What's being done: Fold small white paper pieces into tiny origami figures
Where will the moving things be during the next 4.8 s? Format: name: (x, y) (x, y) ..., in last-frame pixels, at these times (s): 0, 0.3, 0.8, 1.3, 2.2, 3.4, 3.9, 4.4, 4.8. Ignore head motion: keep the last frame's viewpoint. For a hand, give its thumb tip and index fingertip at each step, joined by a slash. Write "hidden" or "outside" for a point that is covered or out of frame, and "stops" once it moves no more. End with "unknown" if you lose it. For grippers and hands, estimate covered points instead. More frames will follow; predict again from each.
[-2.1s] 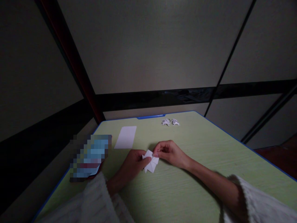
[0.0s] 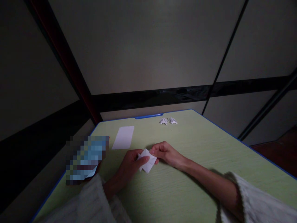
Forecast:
white folded origami paper: (147, 160) (146, 157) (145, 160) (145, 163) (146, 152) (144, 153) stops
right hand: (149, 150)/(154, 160) (148, 158)/(152, 154) (148, 163)/(148, 153) (148, 164)/(147, 153) (150, 155)/(156, 145) (149, 154)/(151, 150) (150, 154)/(151, 155) (150, 154)/(150, 156) (151, 154)/(152, 156)

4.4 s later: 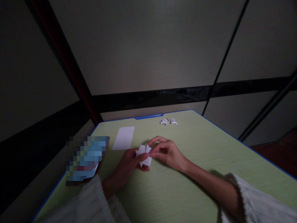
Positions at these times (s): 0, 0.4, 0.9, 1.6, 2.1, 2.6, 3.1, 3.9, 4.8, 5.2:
left hand: (149, 154)/(149, 159) (148, 153)/(149, 157) (150, 154)/(150, 157) (148, 153)/(149, 153) (148, 153)/(149, 152) (146, 153)/(146, 153) (149, 154)/(150, 158) (148, 153)/(149, 158) stops
right hand: (150, 155)/(150, 157) (151, 155)/(152, 157) (150, 150)/(155, 156) (149, 152)/(154, 156) (150, 152)/(154, 157) (150, 155)/(153, 159) (147, 154)/(153, 159) (148, 150)/(155, 158) (149, 158)/(155, 161) (149, 155)/(154, 158)

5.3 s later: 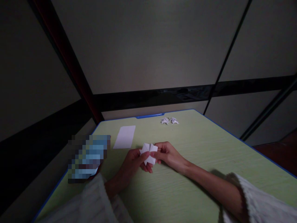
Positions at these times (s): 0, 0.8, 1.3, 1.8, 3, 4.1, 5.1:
white folded origami paper: (149, 153) (150, 147) (154, 153) stops
left hand: (151, 153)/(153, 161) (147, 149)/(146, 146) (147, 159)/(155, 154) (149, 164)/(157, 155) (150, 164)/(156, 152) (151, 164)/(156, 162) (150, 163)/(155, 164)
right hand: (150, 155)/(154, 159) (156, 147)/(156, 151) (161, 160)/(156, 159) (164, 162)/(155, 156) (162, 173)/(153, 148) (158, 161)/(156, 161) (158, 161)/(159, 162)

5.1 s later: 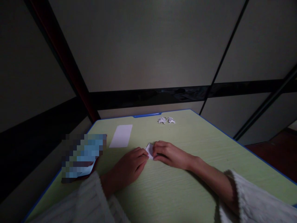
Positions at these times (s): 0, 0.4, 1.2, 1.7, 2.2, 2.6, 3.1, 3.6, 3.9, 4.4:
left hand: (147, 161)/(151, 163) (146, 161)/(151, 163) (143, 162)/(155, 159) (142, 160)/(154, 159) (143, 159)/(155, 158) (142, 156)/(153, 155) (141, 159)/(153, 158) (141, 159)/(152, 160) (141, 160)/(152, 160) (142, 160)/(153, 157)
right hand: (154, 159)/(155, 160) (154, 156)/(153, 159) (155, 151)/(154, 154) (155, 151)/(153, 154) (155, 151)/(153, 153) (156, 151)/(153, 153) (154, 150)/(152, 152) (152, 152)/(152, 149) (152, 153)/(154, 149) (152, 152)/(155, 150)

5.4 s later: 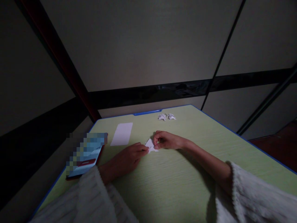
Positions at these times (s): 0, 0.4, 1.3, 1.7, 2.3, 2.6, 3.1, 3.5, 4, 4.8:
white folded origami paper: (150, 146) (150, 146) (151, 145) (150, 144) (146, 141) (146, 144) (143, 141) (144, 142) stops
left hand: (138, 156)/(151, 155) (139, 156)/(151, 155) (141, 154)/(151, 152) (142, 154)/(151, 154) (146, 147)/(143, 153) (146, 147)/(145, 156) (144, 145)/(143, 156) (144, 147)/(142, 159) (146, 148)/(143, 159) (144, 146)/(144, 156)
right hand: (155, 149)/(156, 148) (152, 147)/(156, 147) (149, 146)/(152, 136) (151, 147)/(153, 140) (147, 140)/(147, 134) (146, 144)/(146, 135) (145, 153)/(146, 155) (147, 153)/(148, 158) (145, 149)/(149, 155) (144, 147)/(146, 151)

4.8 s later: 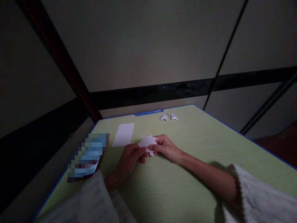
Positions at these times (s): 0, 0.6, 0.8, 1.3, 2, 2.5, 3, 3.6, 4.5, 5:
white folded origami paper: (148, 144) (147, 147) (147, 147) (149, 150) (148, 152) (149, 153) (148, 150) (149, 151) (151, 150) (149, 148)
left hand: (147, 148)/(147, 157) (146, 145)/(144, 149) (145, 144)/(142, 144) (146, 147)/(145, 147) (146, 146)/(143, 148) (146, 147)/(147, 149) (145, 148)/(147, 144) (145, 148)/(151, 145) (146, 150)/(149, 143) (146, 147)/(147, 144)
right hand: (147, 148)/(149, 152) (149, 142)/(151, 144) (148, 143)/(151, 144) (148, 145)/(152, 149) (148, 146)/(152, 151) (148, 145)/(151, 152) (149, 143)/(152, 150) (149, 142)/(152, 149) (149, 139)/(153, 147) (149, 138)/(152, 147)

